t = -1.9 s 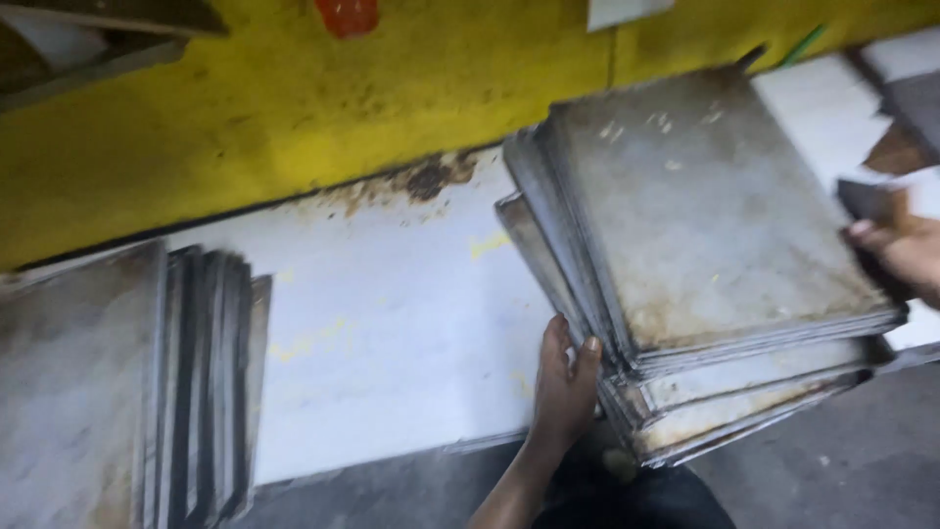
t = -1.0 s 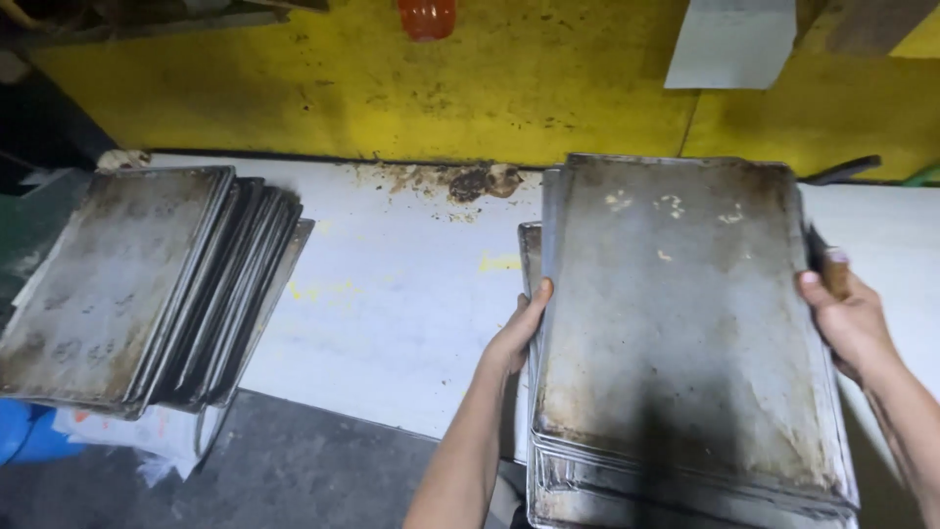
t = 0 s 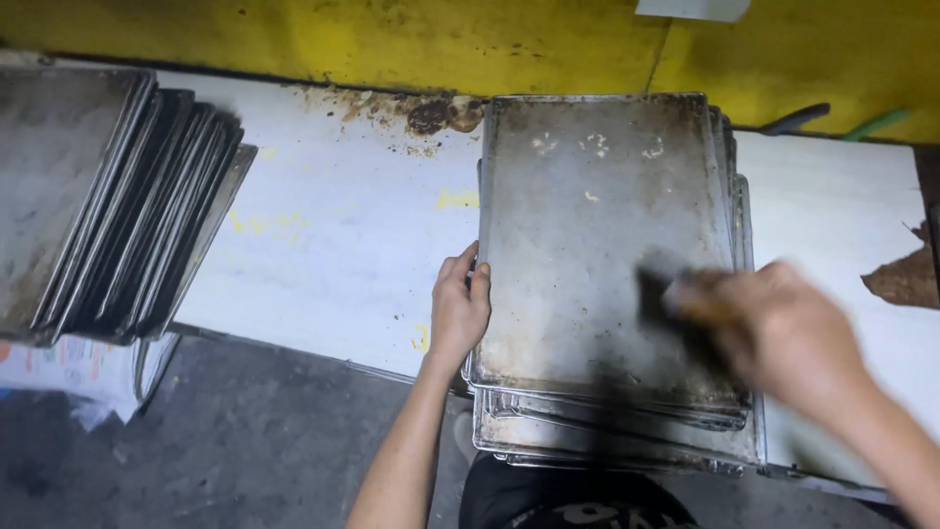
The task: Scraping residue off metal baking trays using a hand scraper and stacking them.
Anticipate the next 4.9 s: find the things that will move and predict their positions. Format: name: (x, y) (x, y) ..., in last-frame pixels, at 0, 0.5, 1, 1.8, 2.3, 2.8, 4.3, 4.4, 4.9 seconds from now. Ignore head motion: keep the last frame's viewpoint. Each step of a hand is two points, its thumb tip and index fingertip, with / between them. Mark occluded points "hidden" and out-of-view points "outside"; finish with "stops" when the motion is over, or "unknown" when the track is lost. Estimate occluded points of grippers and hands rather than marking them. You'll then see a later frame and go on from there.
hand scraper with wooden handle: (683, 298) (544, 138) (511, 269) (631, 324) (578, 185) (600, 94) (526, 376) (524, 401) (583, 83)
left hand: (481, 267)/(474, 244) (466, 261)/(466, 247) (454, 260)/(468, 250) (474, 264)/(479, 261) (476, 258)/(481, 255) (469, 257)/(473, 261) (442, 293)/(448, 266) (467, 283)/(461, 250) (477, 291)/(467, 254)
right hand: (706, 315)/(674, 297) (567, 159)/(546, 143) (536, 285)/(505, 249) (624, 352)/(632, 297) (601, 182)/(582, 172) (615, 110)/(620, 105) (537, 386)/(537, 361) (545, 423)/(528, 376) (591, 107)/(587, 95)

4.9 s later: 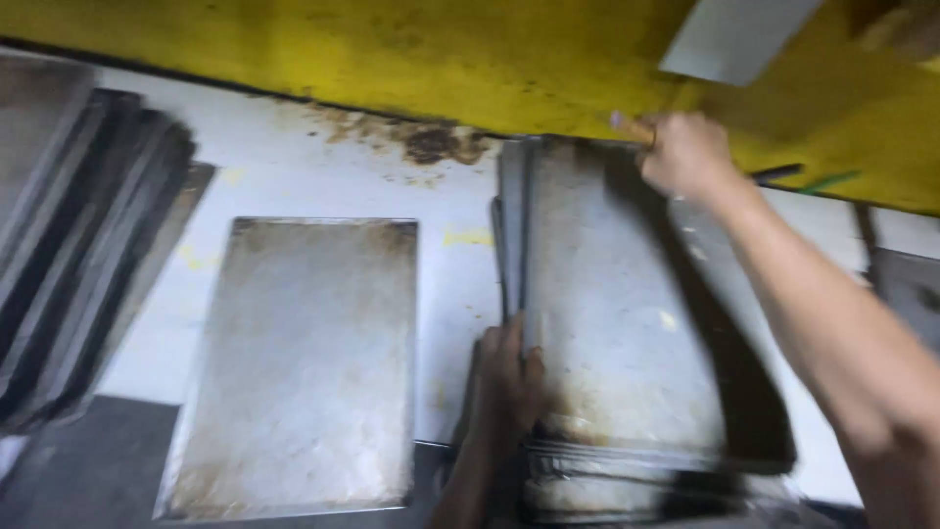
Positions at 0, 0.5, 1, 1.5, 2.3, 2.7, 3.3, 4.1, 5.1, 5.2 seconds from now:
hand scraper with wooden handle: (639, 129) (652, 247) (708, 475) (710, 126) (887, 223) (827, 341) (659, 134) (689, 42) (346, 352) (436, 284)
grey baking tray with brown corners: (646, 301) (646, 301) (646, 301) (646, 301) (646, 301) (641, 298) (633, 301) (601, 291) (294, 358) (293, 351)
left hand: (535, 346)/(518, 303) (549, 350)/(537, 294) (538, 350)/(533, 295) (544, 338)/(539, 292) (542, 338)/(534, 300) (507, 338)/(510, 332) (499, 344)/(501, 357) (494, 396)/(485, 393) (212, 494)/(202, 505) (199, 508)/outside
right hand: (650, 154)/(639, 140) (653, 262)/(666, 252) (720, 502)/(729, 452) (733, 155)/(717, 144) (854, 221)/(860, 226) (834, 323)/(832, 320) (665, 175)/(650, 171) outside/(669, 10) (363, 321)/(363, 318) (443, 269)/(443, 259)

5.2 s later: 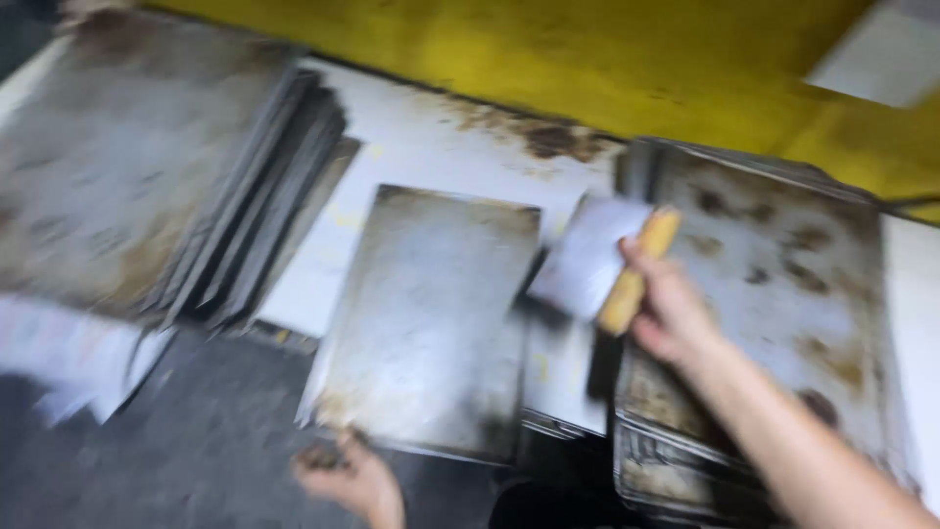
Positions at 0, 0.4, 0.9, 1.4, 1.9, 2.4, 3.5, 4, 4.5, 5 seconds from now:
hand scraper with wooden handle: (605, 264) (714, 432) (725, 188) (699, 220) (782, 482) (837, 294) (857, 122) (558, 359) (786, 376) (752, 158)
baking tray with dark burnt spots: (764, 301) (764, 301) (764, 301) (764, 301) (764, 301) (764, 301) (751, 288) (439, 329) (425, 323) (425, 323)
left hand: (355, 425)/(326, 438) (631, 347)/(628, 323) (635, 348)/(633, 337) (643, 349)/(638, 347) (649, 349)/(664, 342) (643, 355)/(649, 329) (633, 386)/(624, 356) (312, 380)/(293, 349) (588, 368)/(591, 346) (651, 353)/(653, 346)
right hand: (619, 251)/(613, 245) (786, 462)/(750, 435) (757, 216)/(753, 212) (744, 243)/(720, 225) (774, 469)/(774, 413) (878, 330)/(862, 287) (871, 109)/(879, 126) (552, 361)/(549, 352) (781, 404)/(771, 343) (771, 200)/(765, 196)

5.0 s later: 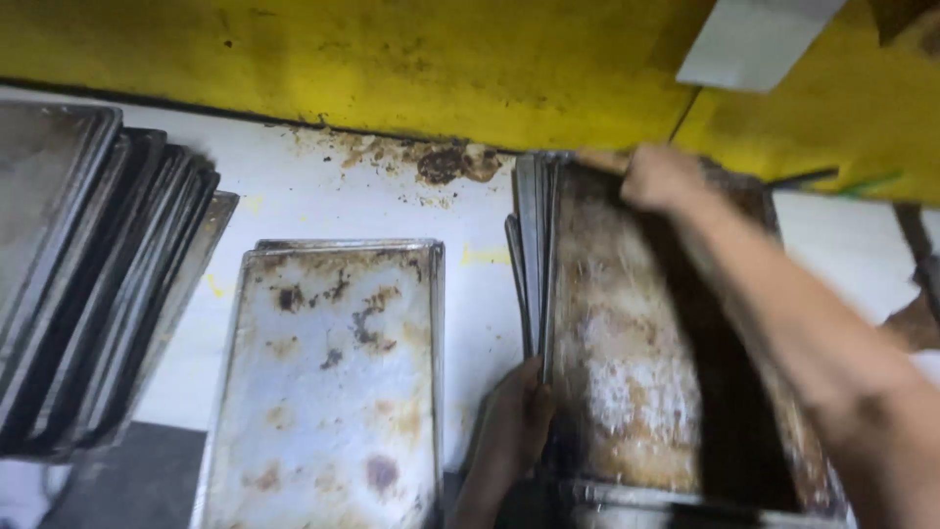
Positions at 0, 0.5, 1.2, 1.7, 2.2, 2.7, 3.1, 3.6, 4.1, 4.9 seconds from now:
hand scraper with wooden handle: (609, 162) (666, 342) (703, 355) (864, 122) (532, 352) (431, 484) (695, 405) (611, 183) (692, 407) (722, 249)
dark brown mottled baking tray: (676, 331) (676, 331) (676, 331) (739, 354) (347, 416) (344, 397) (332, 380) stops
left hand: (542, 392)/(545, 381) (551, 385)/(561, 366) (548, 382)/(535, 352) (623, 448)/(601, 412) (212, 510)/(201, 478) (188, 516)/(186, 508) (344, 437)/(335, 417) (563, 363)/(564, 352) (576, 369)/(581, 333) (572, 359)/(555, 331)
right hand: (636, 201)/(631, 197) (731, 354)/(681, 335) (753, 381)/(720, 340) (835, 108)/(837, 119) (523, 371)/(524, 338) (436, 519)/(425, 495) (693, 448)/(672, 385) (644, 216)/(647, 213) (723, 418)/(701, 376) (754, 276)/(739, 240)

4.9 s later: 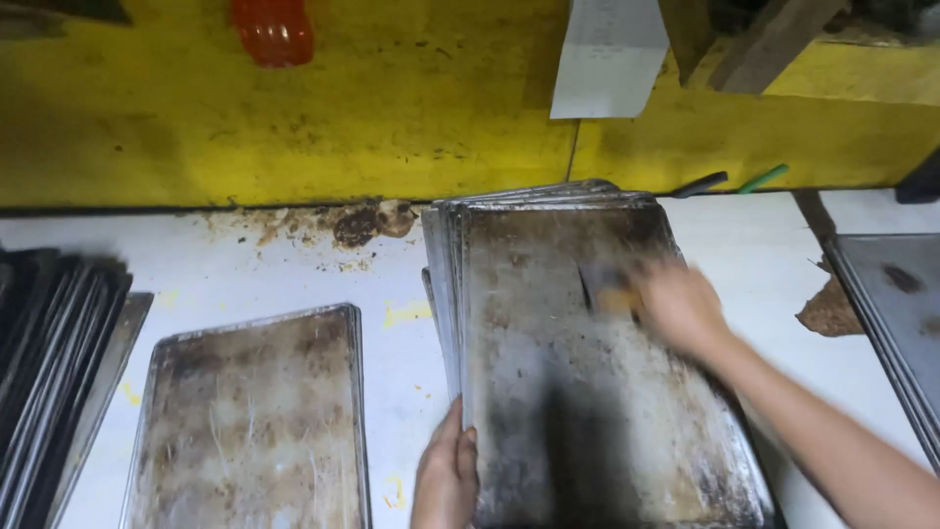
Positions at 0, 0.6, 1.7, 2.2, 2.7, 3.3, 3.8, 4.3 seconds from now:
hand scraper with wooden handle: (614, 288) (636, 153) (563, 419) (487, 272) (574, 501) (637, 526) (686, 143) (523, 297)
grey baking tray with brown stains: (595, 367) (542, 411) (251, 465) stops
grey baking tray with raised rim: hidden hidden (575, 356) (575, 356) (575, 356) (575, 356) (567, 376) (336, 475)
left hand: (468, 429)/(456, 398) outside/(404, 489) outside/(257, 503) (463, 426)/(455, 388) (453, 424)/(462, 407) (459, 418)/(459, 384) (445, 442)/(442, 436) outside
right hand: (647, 312)/(628, 278) (637, 152)/(640, 150) (554, 473)/(546, 449) (517, 290)/(509, 273) (576, 513)/(568, 459) outside/(639, 477) (661, 154)/(667, 151) (521, 309)/(518, 274)

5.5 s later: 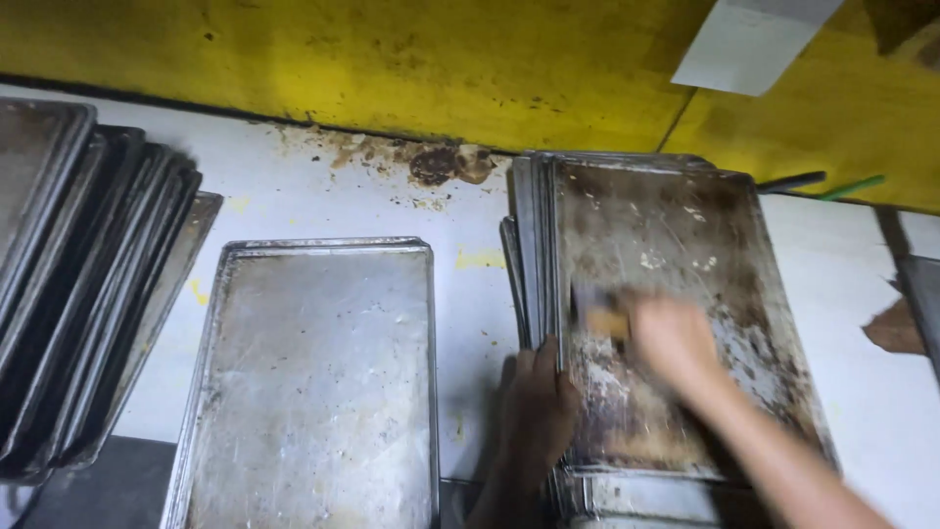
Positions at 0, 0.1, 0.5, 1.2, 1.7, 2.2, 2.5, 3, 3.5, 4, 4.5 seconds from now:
hand scraper with wooden handle: (602, 314) (587, 193) (687, 491) (725, 516) (725, 218) (677, 249) (820, 137) (626, 218) (552, 388) (626, 423) (619, 300)
brown baking tray with worn silver patch: (679, 316) (679, 316) (679, 316) (679, 316) (679, 316) (679, 316) (667, 321) (380, 406) (307, 398) stops
left hand: (562, 378)/(552, 336) (566, 371)/(551, 336) (576, 370)/(558, 339) (561, 363)/(551, 335) (551, 361)/(536, 336) (551, 358)/(532, 330) (552, 365)/(537, 369) (226, 525)/(214, 481) (214, 472)/(171, 452) (560, 378)/(544, 333) (559, 377)/(544, 337)
right hand: (638, 323)/(610, 292) (627, 220)/(618, 220) (689, 504)/(693, 426) (736, 528)/(746, 475) (756, 249)/(740, 235) (715, 260)/(710, 260) (801, 139)/(801, 129) (629, 225)/(631, 206) (542, 408)/(543, 395) (666, 443)/(635, 390) (669, 313)/(628, 302)

